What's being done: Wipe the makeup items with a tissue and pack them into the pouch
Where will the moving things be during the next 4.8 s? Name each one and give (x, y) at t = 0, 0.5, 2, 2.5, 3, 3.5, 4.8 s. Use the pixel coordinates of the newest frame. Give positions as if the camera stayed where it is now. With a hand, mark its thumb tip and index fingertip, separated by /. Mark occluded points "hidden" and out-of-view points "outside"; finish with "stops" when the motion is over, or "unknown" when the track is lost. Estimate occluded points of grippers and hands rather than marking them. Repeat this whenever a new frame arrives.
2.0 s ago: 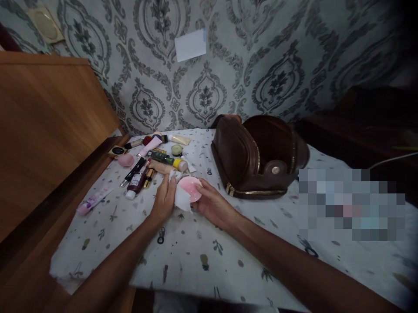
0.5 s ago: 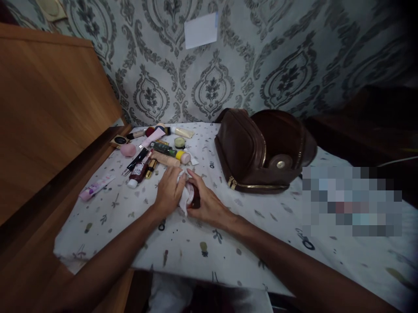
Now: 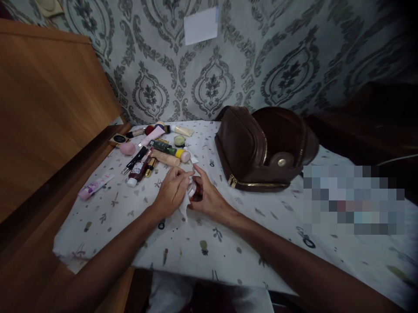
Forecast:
round pink powder jar: (195, 189) (191, 186) (198, 190) (190, 185) (198, 182) (197, 184) (189, 194)
white tissue: (186, 198) (175, 200) (192, 189) (174, 195) (180, 202) (188, 191) (173, 198)
left hand: (188, 177)/(196, 175) (178, 178)/(181, 175) (196, 190)/(201, 188) (179, 170)/(181, 180) (186, 178)/(185, 182) (197, 188)/(196, 188) (180, 175)/(178, 181)
right hand: (186, 204)/(192, 163) (184, 201)/(192, 163) (184, 203)/(190, 167) (184, 199)/(195, 161) (189, 191)/(196, 168) (189, 195)/(193, 159) (181, 210)/(179, 178)

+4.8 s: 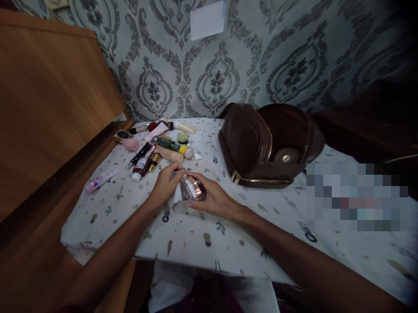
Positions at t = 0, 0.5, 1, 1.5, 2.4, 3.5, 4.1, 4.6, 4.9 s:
round pink powder jar: (193, 189) (193, 184) (189, 191) (193, 177) (197, 176) (194, 177) (198, 179) (197, 178) (194, 176)
white tissue: (177, 192) (178, 189) (177, 189) (184, 176) (188, 176) (184, 178) (183, 175) (189, 176) (183, 175)
left hand: (184, 170)/(182, 175) (183, 165)/(179, 179) (176, 160)/(190, 171) (206, 191)/(191, 154) (207, 192)/(196, 156) (205, 191)/(195, 157) (193, 173)/(196, 163) (202, 184)/(197, 156) (196, 179)/(195, 155)
right hand: (186, 204)/(183, 173) (194, 187)/(189, 173) (194, 184)/(186, 172) (199, 179)/(193, 173) (198, 177)/(194, 174) (198, 173)/(190, 179) (199, 171)/(194, 172) (200, 167)/(192, 177) (201, 171)/(192, 172)

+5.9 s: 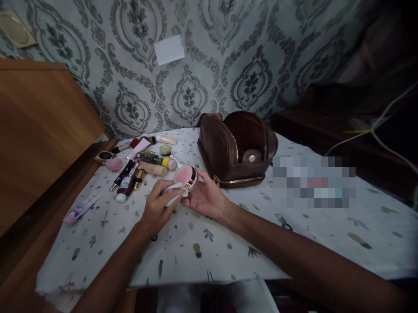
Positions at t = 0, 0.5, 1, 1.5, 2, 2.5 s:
round pink powder jar: (186, 178) (180, 186) (183, 180) (183, 188) (185, 179) (233, 100)
white tissue: (174, 193) (162, 186) (167, 191) (162, 189) (161, 190) (171, 192)
left hand: (177, 195)/(184, 192) (166, 183)/(168, 185) (173, 188)/(175, 189) (167, 182)/(168, 186) (168, 184)/(168, 187) (174, 187)/(171, 190)
right hand: (193, 169)/(185, 179) (185, 176)/(177, 182) (189, 170)/(181, 176) (189, 182)/(177, 180) (191, 176)/(175, 176) (237, 87)/(224, 93)

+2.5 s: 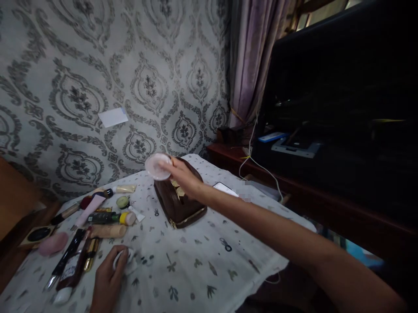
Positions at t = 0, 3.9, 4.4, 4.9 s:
round pink powder jar: (159, 167) hidden (172, 175) (172, 175)
left hand: (128, 251)/(128, 254) (136, 254)/(139, 261) (130, 255)/(137, 260) unknown
right hand: (157, 162)/(154, 161) (140, 200)/(134, 199) unknown

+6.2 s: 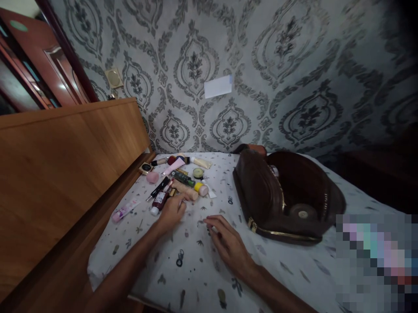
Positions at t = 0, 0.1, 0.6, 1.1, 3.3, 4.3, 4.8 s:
white tissue: hidden hidden hidden hidden (170, 176) (189, 201) (202, 217)
gold and black square compact: (146, 168) (146, 168) (146, 168) (150, 166) (182, 162) (205, 225) (219, 233)
left hand: (182, 202)/(189, 201) (170, 188)/(173, 188) (144, 172)/(141, 172) (147, 167)/(141, 169) (179, 165)/(178, 164) (232, 233)/(236, 226) (205, 225)/(203, 207)
right hand: (212, 229)/(201, 220) (211, 228)/(201, 220) (212, 227)/(203, 223) (214, 227)/(204, 223) (209, 223)/(205, 216) (212, 235)/(211, 237) (207, 234)/(205, 226)

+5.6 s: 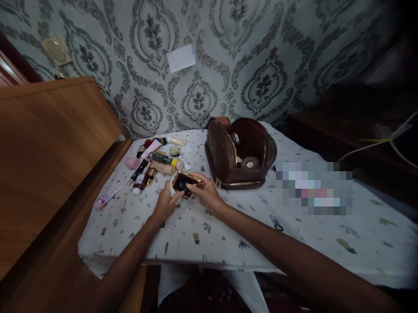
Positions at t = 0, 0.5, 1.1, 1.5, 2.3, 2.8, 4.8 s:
white tissue: (172, 187) (172, 181) (175, 191) (170, 189) (175, 189) (181, 183) (167, 188)
gold and black square compact: (185, 183) (185, 186) (191, 182) (185, 189) (186, 183) (188, 193) (181, 194)
left hand: (182, 190)/(178, 184) (177, 188)/(175, 180) (176, 187)/(180, 183) (169, 183)/(171, 187) (177, 188)/(176, 188) (183, 190)/(183, 180) (170, 181)/(170, 191)
right hand: (187, 185)/(187, 176) (183, 195)/(182, 179) (190, 178)/(192, 175) (184, 190)/(187, 183) (194, 173)/(191, 175) (189, 176)/(180, 179) (181, 197)/(178, 189)

